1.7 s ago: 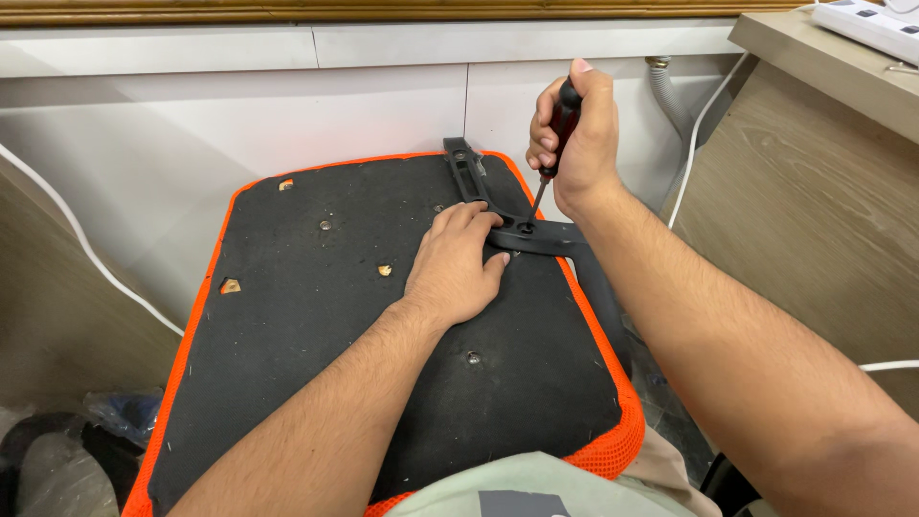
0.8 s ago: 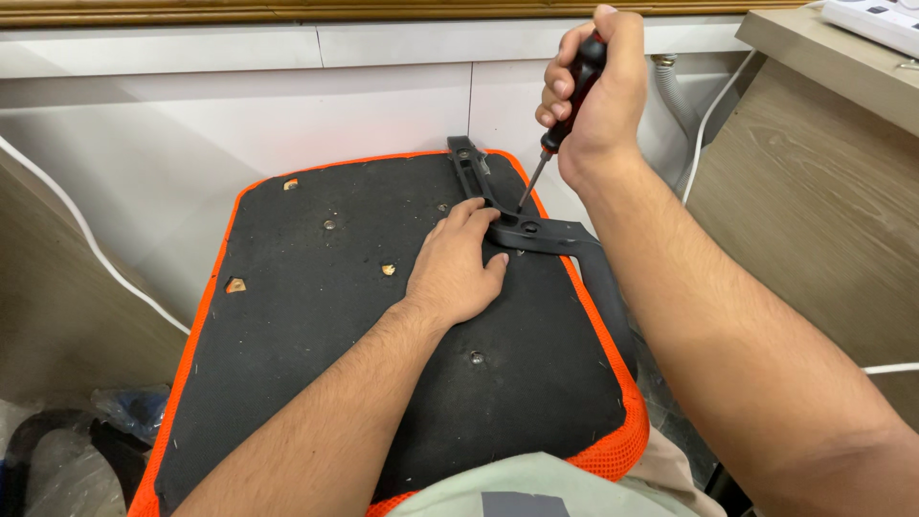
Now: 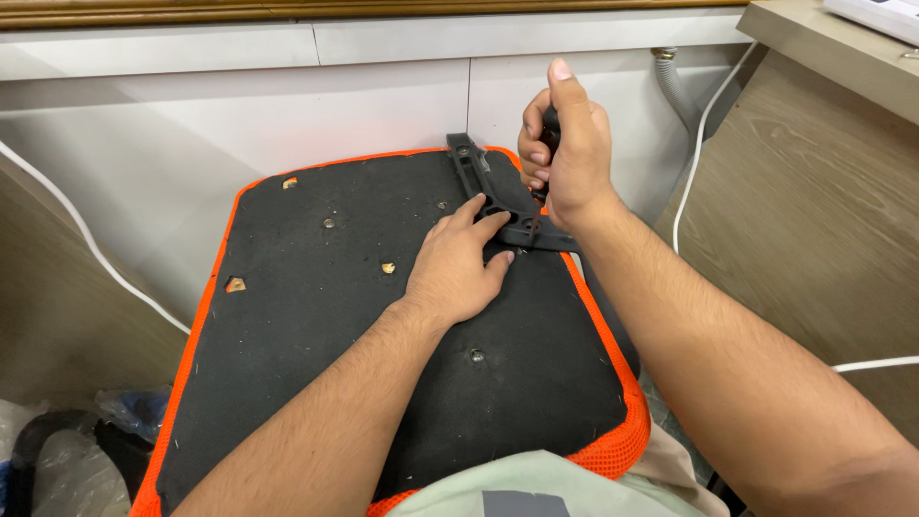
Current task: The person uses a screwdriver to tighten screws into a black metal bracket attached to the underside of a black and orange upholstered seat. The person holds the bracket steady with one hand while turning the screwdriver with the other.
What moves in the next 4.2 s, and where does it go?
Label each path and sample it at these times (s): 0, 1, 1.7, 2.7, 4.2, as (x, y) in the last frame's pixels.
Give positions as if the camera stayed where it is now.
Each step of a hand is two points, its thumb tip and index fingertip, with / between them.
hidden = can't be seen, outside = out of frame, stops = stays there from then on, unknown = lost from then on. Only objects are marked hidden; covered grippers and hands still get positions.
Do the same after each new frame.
black and red screwdriver: (546, 169) (559, 162) (556, 173) (568, 168) (564, 174)
left hand: (508, 258)/(504, 217) (509, 256)/(516, 249) (510, 257)/(515, 248) unknown
right hand: (564, 66)/(543, 136) (604, 48)/(571, 116) (584, 75)/(560, 135) (611, 60)/(580, 121) (597, 73)/(572, 132)

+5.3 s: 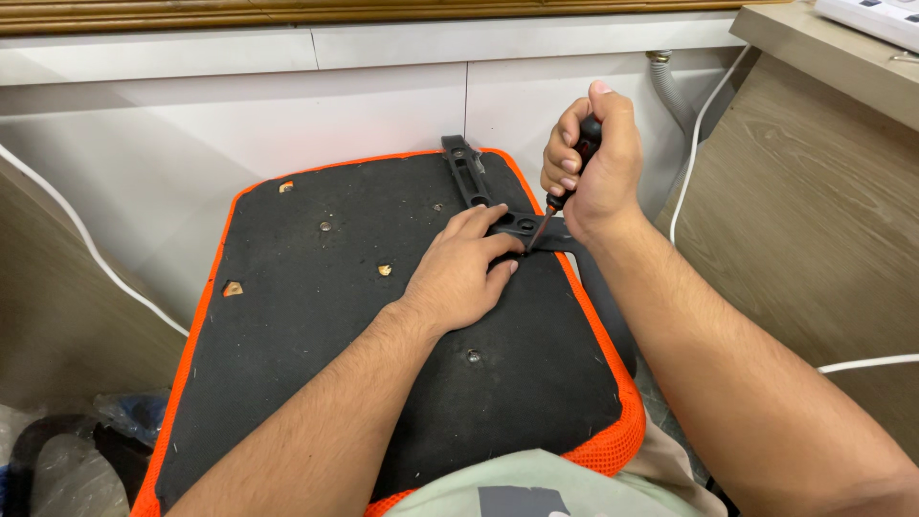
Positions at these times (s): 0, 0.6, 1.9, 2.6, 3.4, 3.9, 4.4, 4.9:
black and red screwdriver: (566, 182) (567, 178) (561, 179) (564, 182) (565, 177) (567, 177) (575, 174) (576, 148)
right hand: (605, 83)/(578, 140) (610, 78)/(580, 133) (602, 79)/(574, 136) (604, 84)/(577, 139) (607, 79)/(577, 137) (617, 74)/(583, 134) (624, 75)/(591, 132) (625, 42)/(591, 103)

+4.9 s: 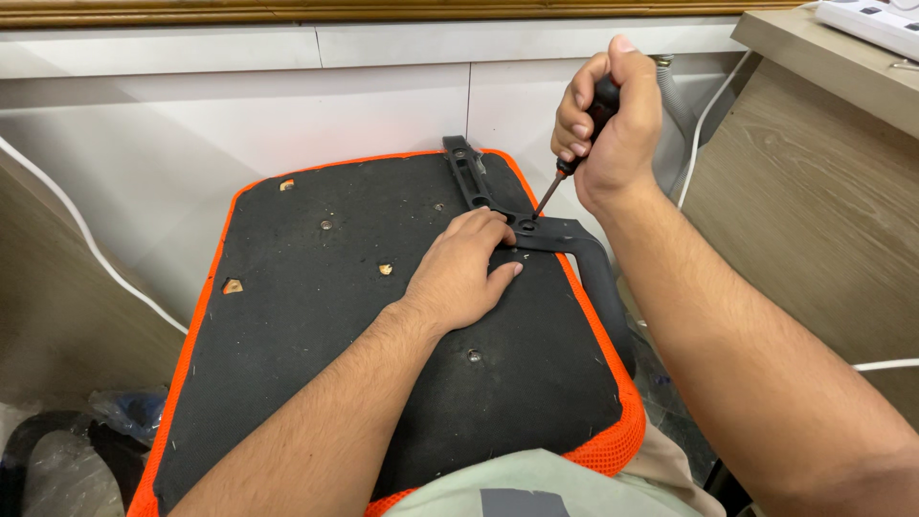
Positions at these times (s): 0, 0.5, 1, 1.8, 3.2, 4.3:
black and red screwdriver: (577, 148) (558, 166) (556, 175) (533, 172) (483, 158) (485, 160)
left hand: (516, 269)/(509, 241) (517, 269)/(507, 241) (516, 270)/(505, 238) (508, 263)/(486, 209) (521, 232)/(505, 159) (561, 275)/(541, 207)
right hand: (627, 43)/(592, 104) (591, 72)/(567, 124) (578, 95)/(560, 141) (533, 99)/(523, 150) (473, 197)/(495, 117) (468, 224)/(512, 142)

